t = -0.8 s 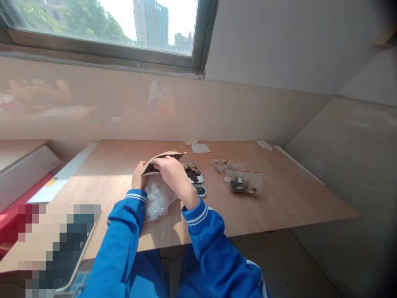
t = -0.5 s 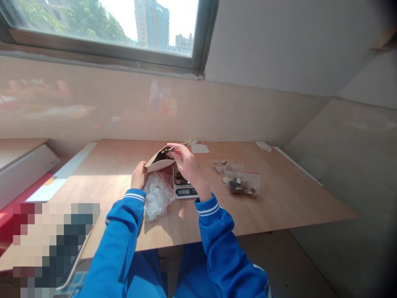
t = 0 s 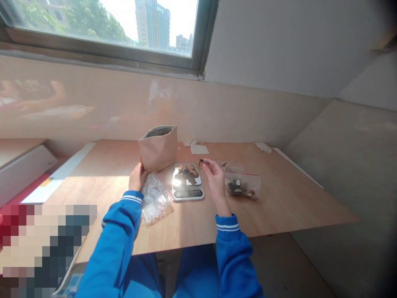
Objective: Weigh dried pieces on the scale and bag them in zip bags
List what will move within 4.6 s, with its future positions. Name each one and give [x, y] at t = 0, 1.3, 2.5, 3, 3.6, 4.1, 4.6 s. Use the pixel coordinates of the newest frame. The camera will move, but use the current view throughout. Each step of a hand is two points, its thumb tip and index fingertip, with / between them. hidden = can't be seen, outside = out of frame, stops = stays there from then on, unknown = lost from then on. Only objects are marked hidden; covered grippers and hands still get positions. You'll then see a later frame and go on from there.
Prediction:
clear zip bag with red seal: hidden hidden hidden hidden [156, 189] [170, 180] [162, 176]
flat black dried piece: hidden [184, 177] [209, 185] [210, 191] stops
left hand: [149, 169]/[147, 166] [148, 169]/[144, 168] [143, 170]/[137, 161] [159, 183]/[155, 190] [162, 189]/[160, 200] [166, 194]/[166, 199] [151, 170]/[157, 176]
right hand: [203, 165]/[203, 161] [206, 180]/[201, 180] [214, 186]/[213, 186] [215, 192]/[214, 192] [217, 193]/[214, 191] [181, 193]/[177, 202] [196, 177]/[197, 168]

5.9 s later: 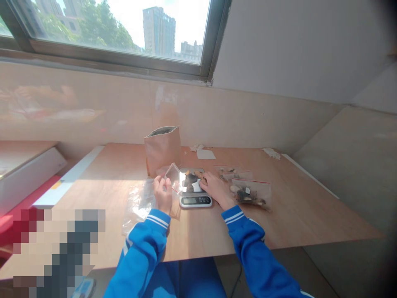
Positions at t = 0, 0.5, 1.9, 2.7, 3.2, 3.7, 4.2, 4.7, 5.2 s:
bunch of dried brown slices: [193, 180] [189, 184] [185, 180] [187, 179] [188, 181] [193, 171] [178, 162] [168, 178] [167, 182]
left hand: [167, 180]/[171, 184] [166, 180]/[171, 178] [162, 179]/[167, 178] [154, 179]/[159, 178] [156, 179]/[162, 179] [157, 180]/[163, 183] [159, 179]/[164, 179] [157, 179]/[162, 177] [155, 179]/[162, 180]
right hand: [201, 181]/[202, 180] [180, 170]/[181, 178] [188, 168]/[186, 163] [183, 182]/[183, 174] [186, 185]/[184, 179] [192, 170]/[192, 168] [180, 153]/[179, 153] [167, 172]/[163, 171] [193, 173]/[190, 169]

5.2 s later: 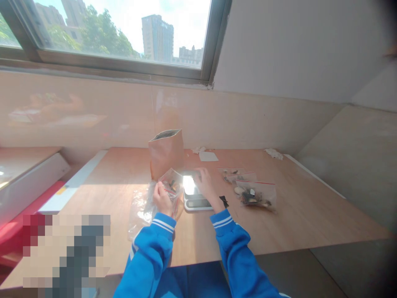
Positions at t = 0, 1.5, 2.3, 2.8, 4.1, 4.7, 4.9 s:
clear zip bag with red seal: [171, 187] [192, 197] [203, 218] stops
bunch of dried brown slices: [172, 185] [195, 202] [204, 225] [201, 222] [201, 216] stops
left hand: [160, 183]/[166, 184] [184, 205]/[190, 204] [180, 204]/[184, 204] [174, 207]/[174, 204] [180, 205]/[177, 203] [184, 207]/[180, 206] [182, 206]/[179, 206]
right hand: [198, 176]/[194, 172] [209, 197]/[198, 189] [226, 206]/[213, 211] [225, 198]/[210, 204] [225, 205]/[219, 202] [218, 205]/[215, 204] [220, 205]/[217, 203]

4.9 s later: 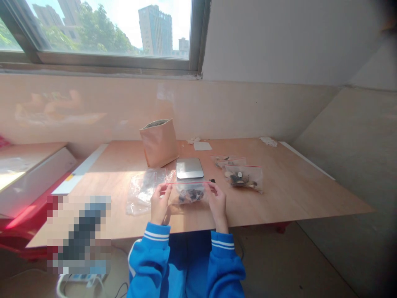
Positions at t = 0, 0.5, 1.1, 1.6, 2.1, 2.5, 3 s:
left hand: [171, 185]/[170, 186] [172, 187]/[172, 188] [173, 187]/[173, 188] [176, 188]/[174, 189] [178, 190]/[177, 189] [179, 190]/[178, 190] [181, 191]/[179, 190]
right hand: [206, 184]/[204, 184] [200, 186]/[199, 186] [202, 186]/[201, 186] [198, 188]/[197, 187] [194, 190]/[194, 189] stops

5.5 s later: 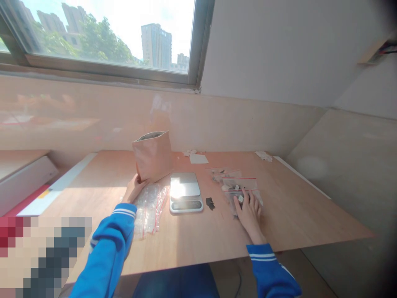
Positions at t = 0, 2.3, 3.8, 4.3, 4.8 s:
brown paper pouch: hidden [162, 181] [159, 165] stops
right hand: [236, 199]/[242, 190] [162, 189]/[153, 186] [189, 175]/[189, 173] [191, 173]/[188, 173] [178, 192]/[177, 188]

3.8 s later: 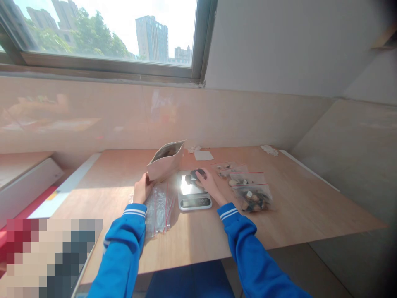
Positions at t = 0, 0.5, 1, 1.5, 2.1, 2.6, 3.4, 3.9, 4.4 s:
brown paper pouch: [165, 163] [165, 163] [165, 163] [166, 162] [168, 172] [173, 179] [169, 165] stops
handful of dried black and tan slices: [195, 175] [195, 174] [192, 178] [191, 180] stops
small tan dried slice: hidden hidden hidden hidden hidden hidden [198, 168] [202, 189] [201, 179]
right hand: [197, 173]/[197, 171] [199, 170]/[196, 170] [187, 190]/[185, 186] [196, 184]/[192, 184] [179, 173]/[173, 176] unknown

